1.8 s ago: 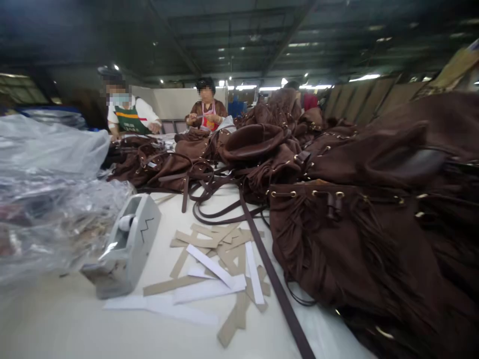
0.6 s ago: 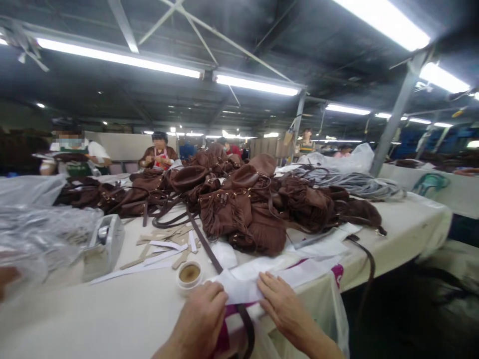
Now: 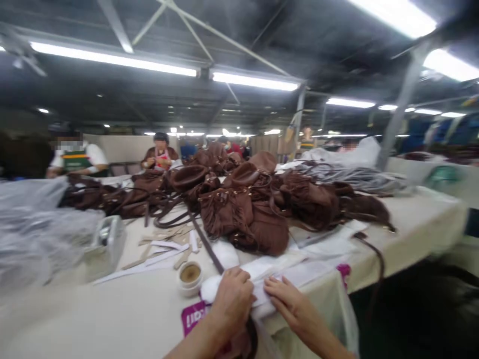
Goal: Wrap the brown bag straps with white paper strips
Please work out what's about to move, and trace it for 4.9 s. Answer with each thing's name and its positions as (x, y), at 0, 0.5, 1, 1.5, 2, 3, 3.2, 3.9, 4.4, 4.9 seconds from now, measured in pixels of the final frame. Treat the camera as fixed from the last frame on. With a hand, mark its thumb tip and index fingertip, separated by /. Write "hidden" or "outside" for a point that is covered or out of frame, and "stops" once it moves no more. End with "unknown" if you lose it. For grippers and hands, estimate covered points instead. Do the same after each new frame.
white paper strip sleeve: (299, 272) (299, 272) (299, 272) (299, 272) (293, 273) (312, 275) (310, 269) (306, 258) (238, 228) (257, 268)
left hand: (245, 294)/(246, 292) (189, 272)/(188, 282) (176, 302)/(191, 269) (200, 268)/(204, 259) (274, 307)/(278, 282) (266, 278)/(267, 283) (267, 272)/(265, 275) (257, 248)/(252, 256) unknown
right hand: (267, 301)/(256, 293) (268, 303)/(257, 291) (268, 300)/(256, 290) (249, 306)/(242, 292) (308, 307)/(297, 299) (310, 305)/(300, 305) (300, 287)/(288, 291) (282, 271)/(279, 291) (313, 265)/(303, 265) (298, 257)/(291, 255)

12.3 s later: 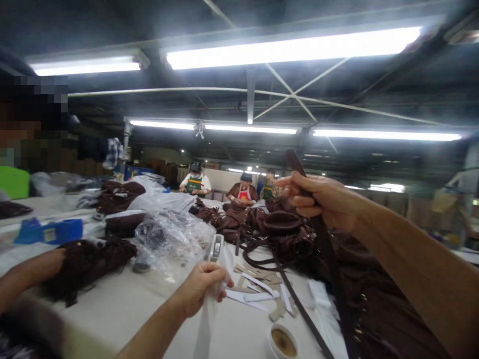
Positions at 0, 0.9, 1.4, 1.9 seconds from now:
white paper strip sleeve: (208, 319) (205, 307) (211, 307) (201, 322)
brown fringed bag with strap: (331, 264) (255, 295) (277, 301) (322, 306)
left hand: (233, 270)/(229, 282) (211, 272)/(210, 277) (220, 266)/(225, 279) (228, 286)/(228, 301)
right hand: (290, 176)/(282, 185) (208, 258)/(216, 261) (236, 230)/(239, 253) (253, 267)/(276, 289)

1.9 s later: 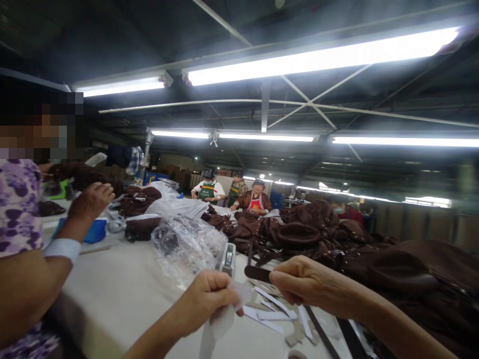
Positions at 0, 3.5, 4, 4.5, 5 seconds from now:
white paper strip sleeve: (213, 331) outside outside outside outside
brown fringed bag with strap: (346, 329) hidden outside outside outside
left hand: (242, 297)/(241, 313) outside outside outside outside

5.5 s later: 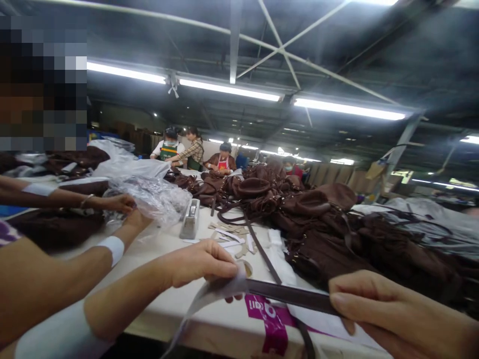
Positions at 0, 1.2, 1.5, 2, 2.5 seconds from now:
white paper strip sleeve: (196, 304) (168, 328) (194, 335) (186, 341) (203, 340)
brown fringed bag with strap: (299, 296) (306, 320) (318, 328) (328, 352) outside
left hand: (243, 276)/(243, 294) (223, 293)/(221, 307) (234, 301)/(238, 316) (232, 297)/(239, 309) (254, 310)/(244, 325)

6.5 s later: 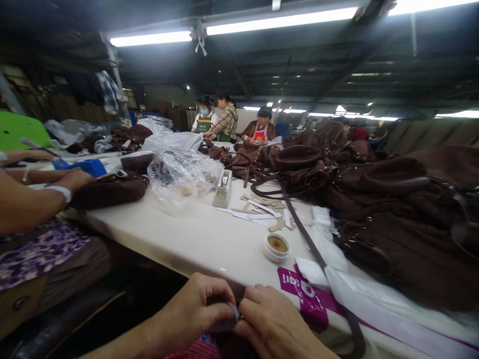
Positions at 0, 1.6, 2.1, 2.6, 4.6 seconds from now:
white paper strip sleeve: (234, 313) outside outside (407, 264) (329, 279)
brown fringed bag with strap: (231, 347) outside outside (272, 347) (303, 352)
left hand: (229, 319)/(232, 321) (343, 358)/(318, 345) outside (254, 290)/(255, 305) (267, 216)/(271, 224)

